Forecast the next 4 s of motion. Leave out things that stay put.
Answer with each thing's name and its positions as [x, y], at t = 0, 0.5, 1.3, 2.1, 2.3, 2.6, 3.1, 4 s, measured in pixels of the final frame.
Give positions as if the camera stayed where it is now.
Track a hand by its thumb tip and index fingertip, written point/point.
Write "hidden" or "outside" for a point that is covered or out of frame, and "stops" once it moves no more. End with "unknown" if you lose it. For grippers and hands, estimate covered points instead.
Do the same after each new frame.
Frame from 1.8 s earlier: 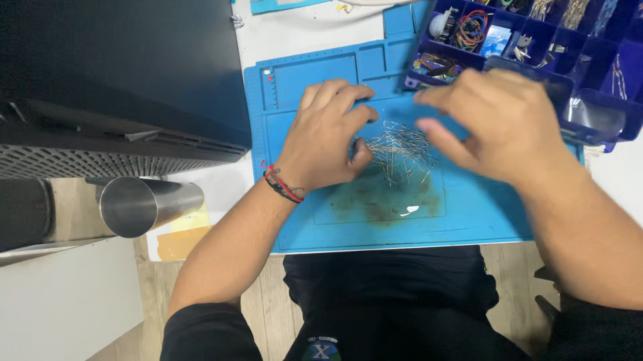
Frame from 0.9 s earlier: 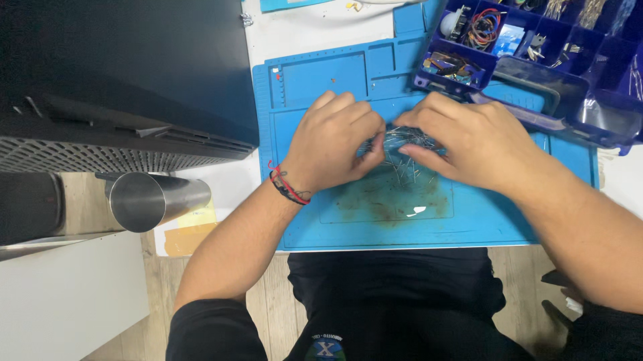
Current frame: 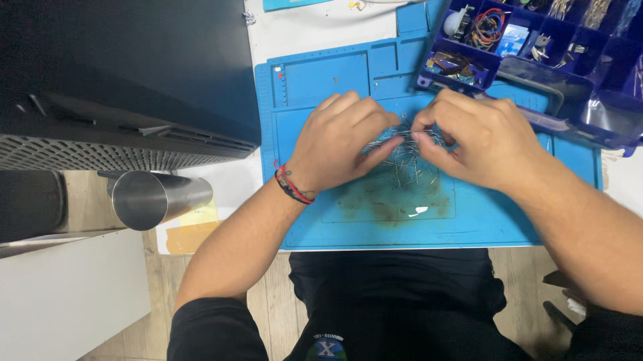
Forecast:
small wire-lead component: [410, 133] [418, 122] [424, 114] [408, 132] [408, 127] [412, 119] stops
left hand: [404, 138]/[395, 125] [384, 133]/[385, 120] [360, 144]/[358, 151] [400, 134]/[394, 132] [403, 136]/[400, 124] [395, 123]/[395, 121] [391, 122]/[398, 118] [382, 116]/[396, 114]
right hand: [420, 129]/[422, 130] [427, 119]/[431, 118] [431, 113]/[435, 114] [410, 136]/[416, 131] [413, 130]/[418, 125] [416, 124]/[422, 119] stops

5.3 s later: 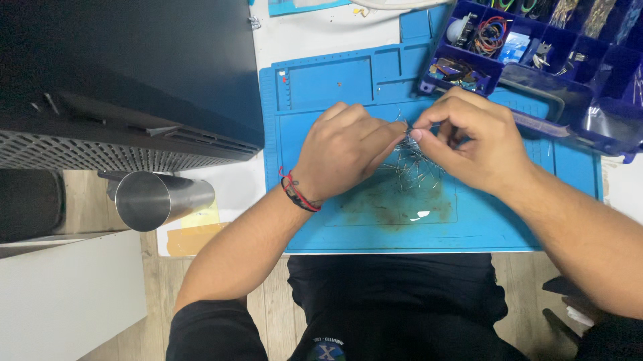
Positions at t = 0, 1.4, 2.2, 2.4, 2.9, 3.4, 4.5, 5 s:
left hand: [400, 135]/[404, 129] [403, 134]/[407, 127] [411, 142]/[407, 128] [410, 141]/[408, 129] [407, 143]/[407, 128] [406, 141]/[406, 128] [390, 137]/[384, 143] [391, 133]/[385, 135]
right hand: [416, 132]/[421, 129] [422, 121]/[416, 121] outside outside outside [642, 40]/[616, 3] [471, 111]/[430, 107] [410, 138]/[409, 123]

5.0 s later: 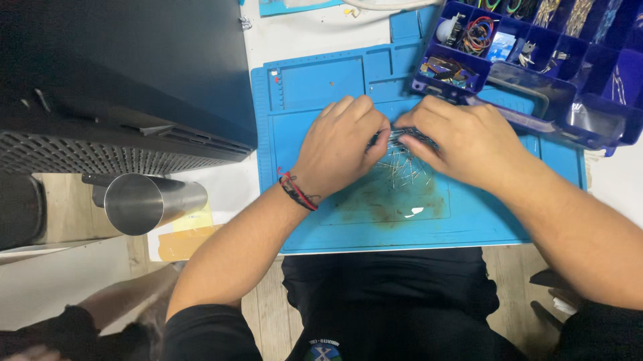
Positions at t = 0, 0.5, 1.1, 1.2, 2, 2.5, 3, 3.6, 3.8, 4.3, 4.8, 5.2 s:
left hand: [384, 131]/[379, 134] [393, 131]/[390, 129] [391, 126]/[391, 123] [392, 124]/[392, 124] [397, 131]/[393, 120] [384, 127]/[388, 122] [384, 139]/[372, 140] [389, 129]/[380, 132] [394, 134]/[387, 131] [394, 136]/[388, 132] [394, 133]/[387, 133] [395, 135]/[391, 121]
right hand: [403, 136]/[402, 122] [412, 125]/[416, 126] [409, 125]/[416, 125] [410, 123]/[417, 123] [570, 17]/[565, 10] outside [417, 124]/[406, 103] [405, 136]/[402, 122] [407, 130]/[407, 126] [403, 135]/[406, 129] [404, 132]/[404, 128] [415, 124]/[418, 125]

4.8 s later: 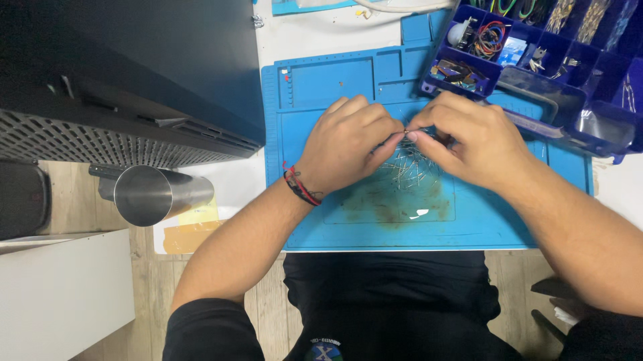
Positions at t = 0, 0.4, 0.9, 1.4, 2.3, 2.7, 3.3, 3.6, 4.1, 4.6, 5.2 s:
small wire-lead component: [406, 131] [415, 125] [411, 128] [422, 119] hidden hidden hidden hidden hidden hidden hidden
small wire-lead component: hidden hidden hidden hidden hidden hidden hidden hidden hidden [398, 142] [410, 133]
left hand: [402, 134]/[396, 134] [403, 136]/[400, 122] [403, 132]/[401, 131] [404, 133]/[405, 123] [404, 135]/[399, 123] [370, 119]/[392, 103] [351, 129]/[342, 133] [349, 131]/[338, 142] [363, 133]/[359, 133] [387, 135]/[381, 140] [406, 143]/[406, 128]
right hand: [413, 133]/[412, 130] [424, 126]/[427, 127] [415, 133]/[418, 126] [437, 111]/[431, 117] [617, 11]/outside [582, 19]/[597, 3] [416, 138]/[405, 128] [410, 143]/[403, 140] [413, 141]/[402, 130] [401, 151]/[406, 137] [417, 130]/[418, 129]

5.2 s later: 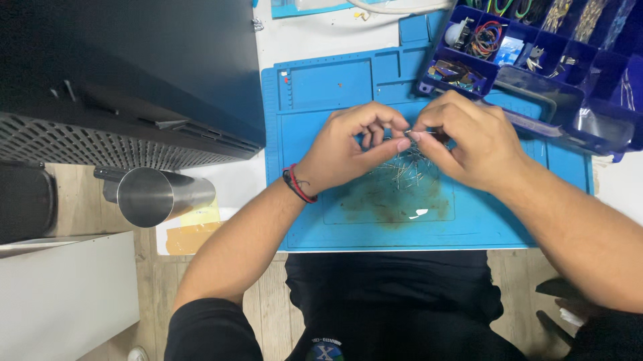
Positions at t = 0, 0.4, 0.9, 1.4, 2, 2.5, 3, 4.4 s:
small wire-lead component: [409, 133] [409, 139] [406, 134] [409, 135] [411, 139] [413, 121] [411, 133] [415, 130]
left hand: [404, 143]/[404, 128] [399, 137]/[404, 136] [398, 134]/[401, 133] [406, 142]/[404, 131] [410, 141]/[411, 132] [403, 128]/[409, 120] [406, 139]/[412, 134] [406, 141]/[411, 137]

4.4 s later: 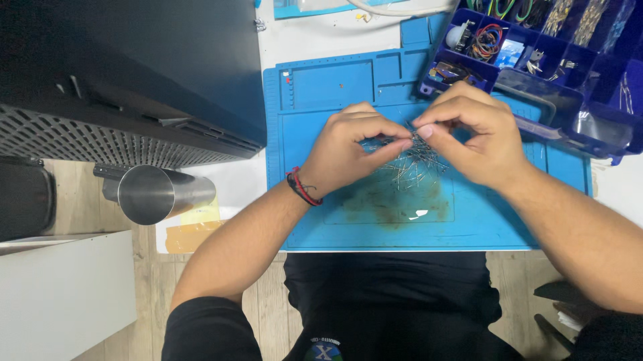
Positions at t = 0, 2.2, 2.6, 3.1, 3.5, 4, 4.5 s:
left hand: [406, 142]/[411, 138] [409, 153]/[401, 144] [398, 143]/[403, 122] [381, 145]/[380, 142] [394, 140]/[383, 141] [403, 140]/[394, 139] [403, 140]/[401, 143]
right hand: [420, 125]/[418, 123] [594, 12]/outside [546, 85]/[593, 114] [409, 157]/[414, 145] [411, 146]/[421, 145] [417, 137]/[428, 143] [416, 139]/[418, 143]

